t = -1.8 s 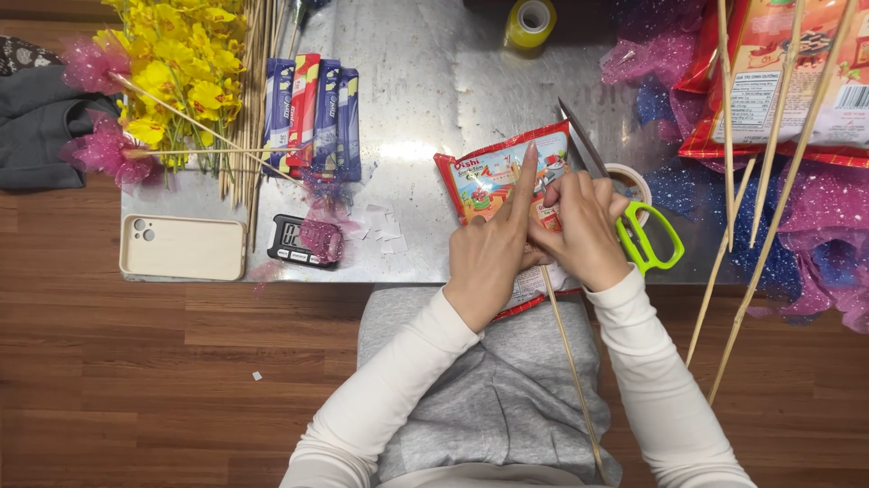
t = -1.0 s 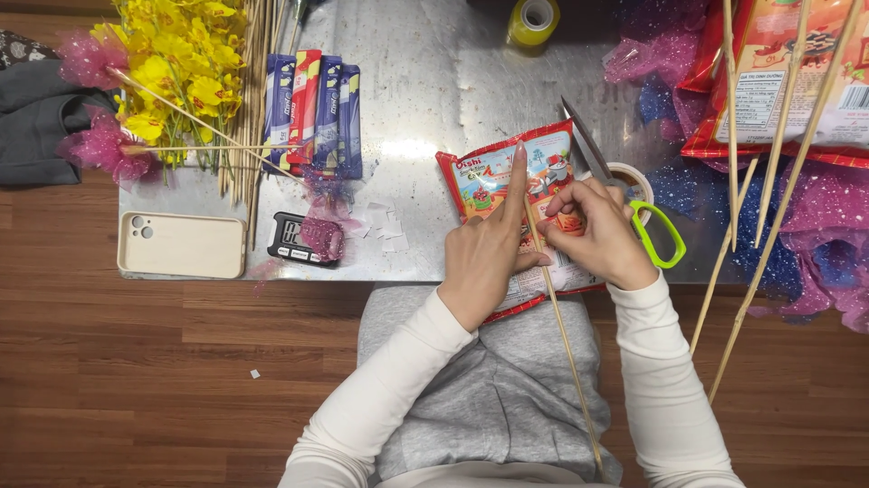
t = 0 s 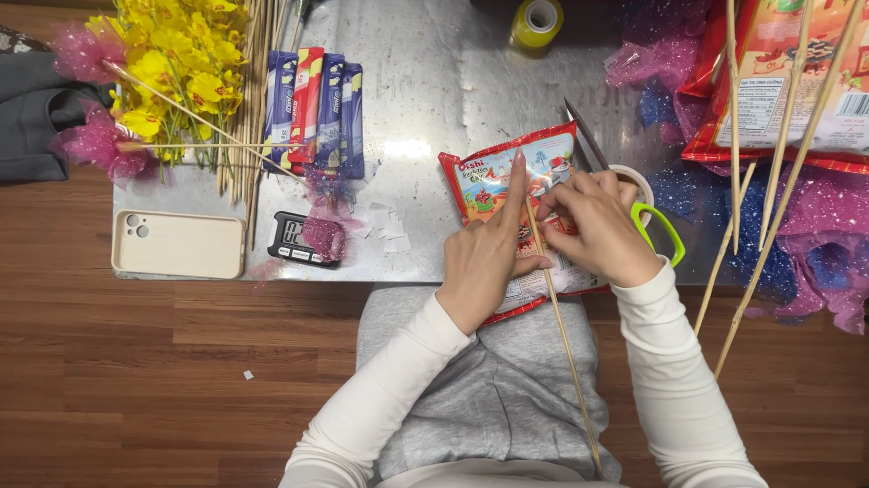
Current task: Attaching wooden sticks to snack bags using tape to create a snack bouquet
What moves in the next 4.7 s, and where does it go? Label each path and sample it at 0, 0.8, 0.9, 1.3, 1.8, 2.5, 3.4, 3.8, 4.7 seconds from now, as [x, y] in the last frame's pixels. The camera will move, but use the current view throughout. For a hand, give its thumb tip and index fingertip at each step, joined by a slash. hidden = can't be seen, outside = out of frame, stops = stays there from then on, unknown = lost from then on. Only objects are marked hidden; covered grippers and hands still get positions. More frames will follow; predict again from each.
small yellow tape roll: hidden hidden hidden hidden hidden hidden hidden [515, 259] [579, 278]
wooden stick: [559, 325] [557, 326] [556, 328] [560, 328] [557, 323] [557, 321] [572, 361] [563, 325] [563, 325]
left hand: [546, 264]/[513, 160] [540, 264]/[511, 162] [540, 264]/[512, 162] [543, 266]/[512, 161] [537, 265]/[517, 162] [534, 263]/[513, 162] [515, 255]/[504, 162] [572, 316]/[466, 178] [627, 369]/[583, 220]
right hand: [547, 235]/[548, 219] [536, 234]/[562, 208] [532, 226]/[559, 201] [535, 228]/[565, 208] [538, 239]/[568, 220] [538, 245]/[568, 222] [527, 252]/[524, 215] [548, 287]/[540, 247] [584, 281]/[591, 273]

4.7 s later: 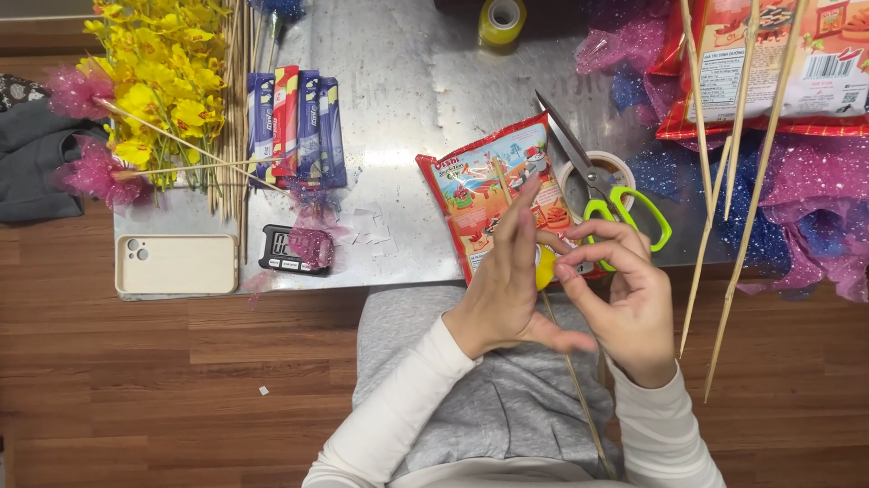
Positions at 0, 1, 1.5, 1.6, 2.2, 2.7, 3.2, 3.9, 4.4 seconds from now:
green-handled scissors: [597, 180] [597, 180] [597, 180] [597, 180] [597, 180] [598, 178] [605, 235] [603, 289] [604, 290]
small yellow tape roll: [543, 267] [550, 275] [554, 283] [553, 284] [581, 294] [571, 278] [472, 264] [466, 280] [474, 280]
left hand: [598, 353]/[530, 209] [560, 275]/[558, 255] [566, 281]/[570, 239] [566, 282]/[571, 239] [593, 281]/[605, 245] [586, 279]/[592, 229] [480, 266]/[487, 224] [476, 286]/[485, 242] [486, 284]/[496, 242]
right hand: [553, 270]/[559, 261] [574, 219]/[581, 221] [576, 221]/[583, 223] [579, 221]/[586, 223] [622, 228]/[612, 217] [616, 234]/[633, 196] [615, 297]/[621, 255] [650, 330]/[624, 296] [648, 325]/[626, 300]

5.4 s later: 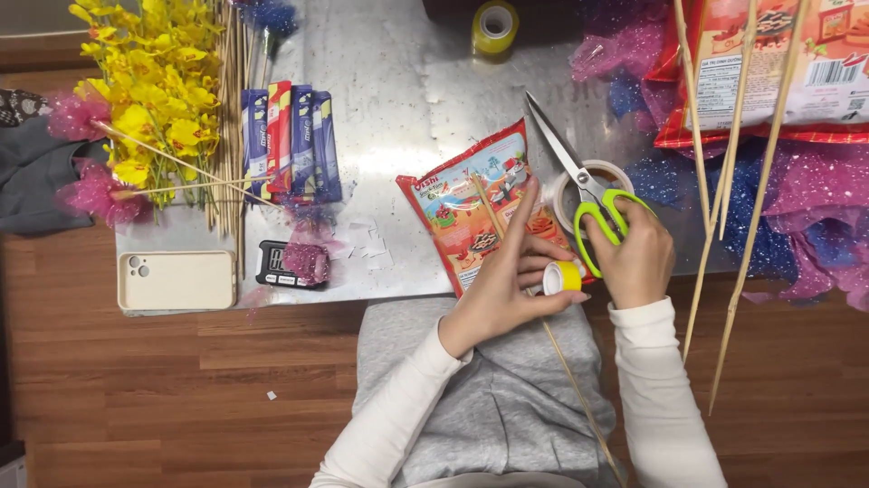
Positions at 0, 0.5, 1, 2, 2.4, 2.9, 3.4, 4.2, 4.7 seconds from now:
small yellow tape roll: [562, 278] [558, 292] [533, 290] hidden hidden hidden hidden hidden hidden
left hand: [576, 304]/[533, 180] [574, 321]/[550, 203] [554, 319]/[546, 215] [537, 284]/[492, 173] [533, 283]/[488, 174] [531, 284]/[487, 190] stops
right hand: [591, 221]/[620, 206] [595, 225]/[595, 219] [573, 227]/[572, 217] [541, 258]/[539, 251] [545, 252]/[542, 246] stops

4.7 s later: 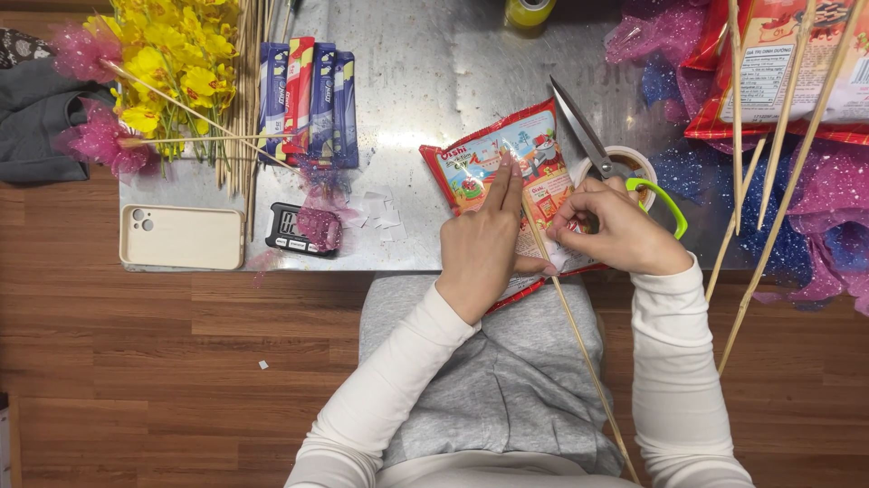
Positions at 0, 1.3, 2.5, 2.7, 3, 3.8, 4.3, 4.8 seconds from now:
left hand: [552, 272]/[513, 170] [519, 237]/[512, 169] [541, 265]/[516, 169] [551, 271]/[514, 170] [550, 274]/[514, 169] stops
right hand: [562, 241]/[563, 236] [528, 241]/[557, 212] [538, 250]/[556, 226] [545, 246]/[555, 233] [554, 244]/[558, 233] [541, 231]/[571, 217] [544, 241]/[571, 225] [543, 245]/[573, 229]

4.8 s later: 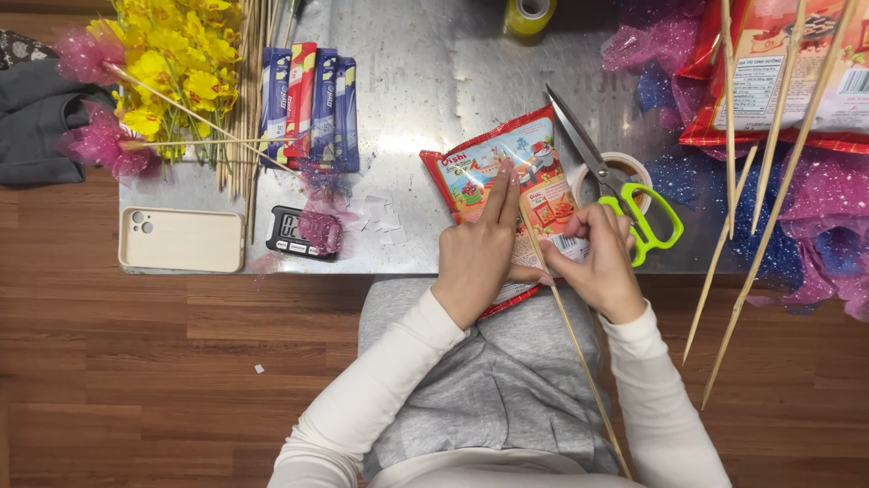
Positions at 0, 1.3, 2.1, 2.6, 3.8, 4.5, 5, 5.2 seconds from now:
small yellow tape roll: hidden hidden [527, 253] [548, 253] [552, 271] [542, 286] [538, 283] [536, 280]
wooden stick: [565, 317] [586, 366] [558, 315] stops
left hand: [548, 283]/[512, 178] [535, 269]/[509, 178] [567, 351]/[493, 165] [589, 355]/[529, 180] [571, 282]/[563, 251] [564, 273]/[561, 256] stops
right hand: [540, 248]/[569, 232] [536, 269]/[519, 239] [537, 268]/[554, 230] [548, 270]/[564, 252] [579, 225]/[587, 225] [567, 224]/[574, 226] [559, 222]/[567, 219] [561, 223]/[567, 222]

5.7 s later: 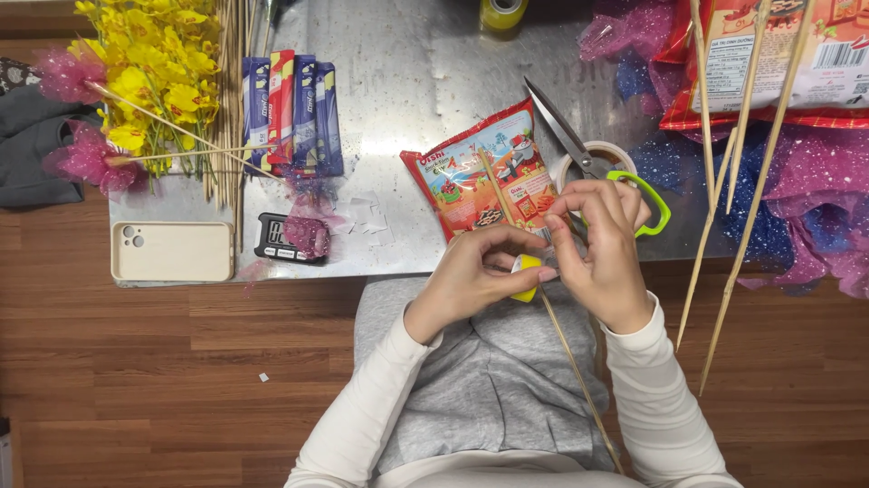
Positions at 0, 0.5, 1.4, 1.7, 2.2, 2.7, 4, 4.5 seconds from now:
green-handled scissors: [588, 165] [588, 165] [594, 168] [596, 178] [620, 249] [619, 308] [619, 193] [605, 178]
small yellow tape roll: [525, 277] [524, 279] [584, 285] [598, 281] [520, 261] [474, 282] [590, 216] hidden
left hand: [544, 278]/[541, 247] [543, 272]/[543, 253] [607, 297]/[610, 255] [622, 293]/[624, 252] [541, 269]/[545, 231] [495, 295]/[500, 253] [598, 239]/[615, 117] [596, 239]/[630, 127]
right hand: [545, 215]/[551, 214] [546, 214]/[550, 215] [617, 241]/[640, 204] [620, 252]/[634, 201] [631, 334]/[628, 262] [680, 349]/[643, 309] [618, 231]/[641, 222] [605, 221]/[632, 204]

